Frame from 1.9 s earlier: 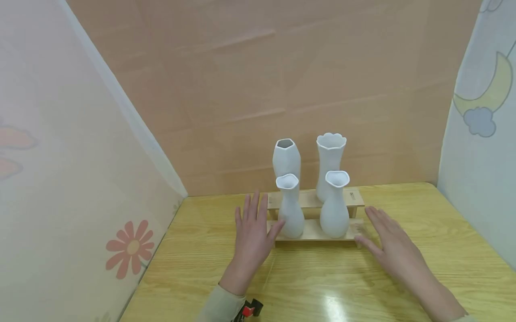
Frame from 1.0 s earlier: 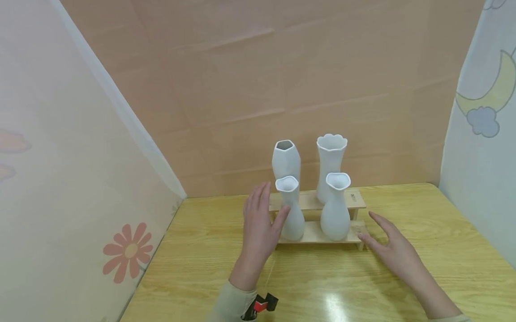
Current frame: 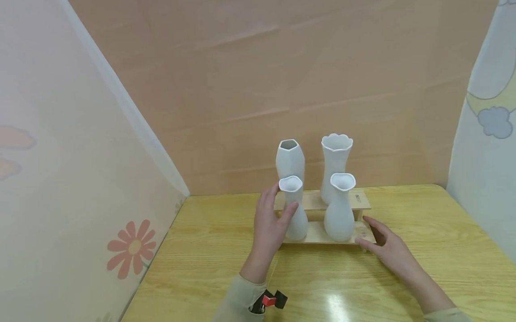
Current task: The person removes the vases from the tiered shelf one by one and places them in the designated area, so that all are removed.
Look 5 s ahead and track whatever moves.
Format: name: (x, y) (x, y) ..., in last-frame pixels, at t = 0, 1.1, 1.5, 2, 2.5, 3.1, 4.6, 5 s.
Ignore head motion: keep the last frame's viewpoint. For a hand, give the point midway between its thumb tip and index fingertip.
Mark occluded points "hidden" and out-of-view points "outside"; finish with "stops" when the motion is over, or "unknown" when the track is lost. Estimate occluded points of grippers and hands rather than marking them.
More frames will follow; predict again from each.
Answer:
small white wavy-rim vase: (294, 211) (294, 211) (294, 211) (294, 211) (293, 210) (277, 209) (242, 200) (246, 198)
left hand: (294, 193) (296, 195) (300, 200) (299, 201) (297, 199) (279, 197) (242, 189) (246, 188)

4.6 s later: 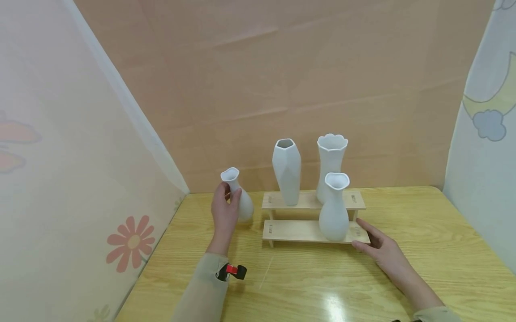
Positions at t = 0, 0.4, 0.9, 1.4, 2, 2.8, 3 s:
left hand: (239, 187) (243, 186) (244, 188) (246, 188) (244, 186) (249, 182) (263, 183)

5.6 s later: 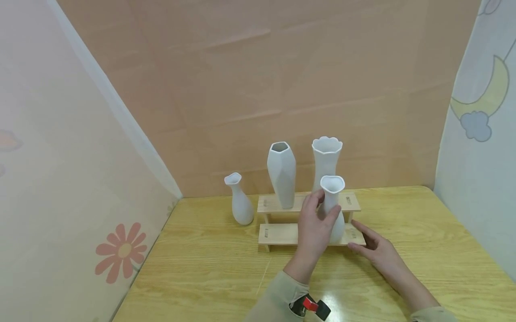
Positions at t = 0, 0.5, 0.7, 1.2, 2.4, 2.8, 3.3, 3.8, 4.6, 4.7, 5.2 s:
small white flared-rim vase: (331, 212) (331, 212) (331, 212) (332, 213) (268, 222) (241, 219) (218, 214) (212, 211) (215, 205) (216, 205) (219, 203)
left hand: (341, 200) (342, 200) (342, 201) (342, 203) (271, 212) (240, 207) (215, 203) (208, 199) (212, 194) (214, 194) (217, 192)

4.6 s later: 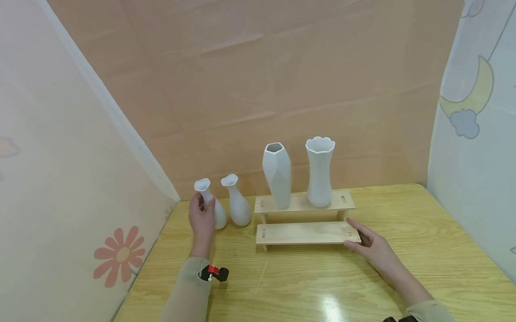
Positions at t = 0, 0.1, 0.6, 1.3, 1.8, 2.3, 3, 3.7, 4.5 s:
left hand: (210, 196) (211, 196) (215, 193) (214, 192) (202, 191) (205, 186) (238, 176) (269, 167) (281, 163)

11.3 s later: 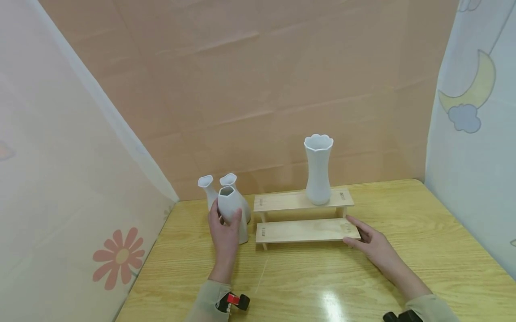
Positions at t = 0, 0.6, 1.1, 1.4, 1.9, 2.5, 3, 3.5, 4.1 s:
left hand: (232, 205) (230, 206) (229, 207) (229, 208) (228, 209) (226, 208) (216, 203) (220, 195) (230, 191)

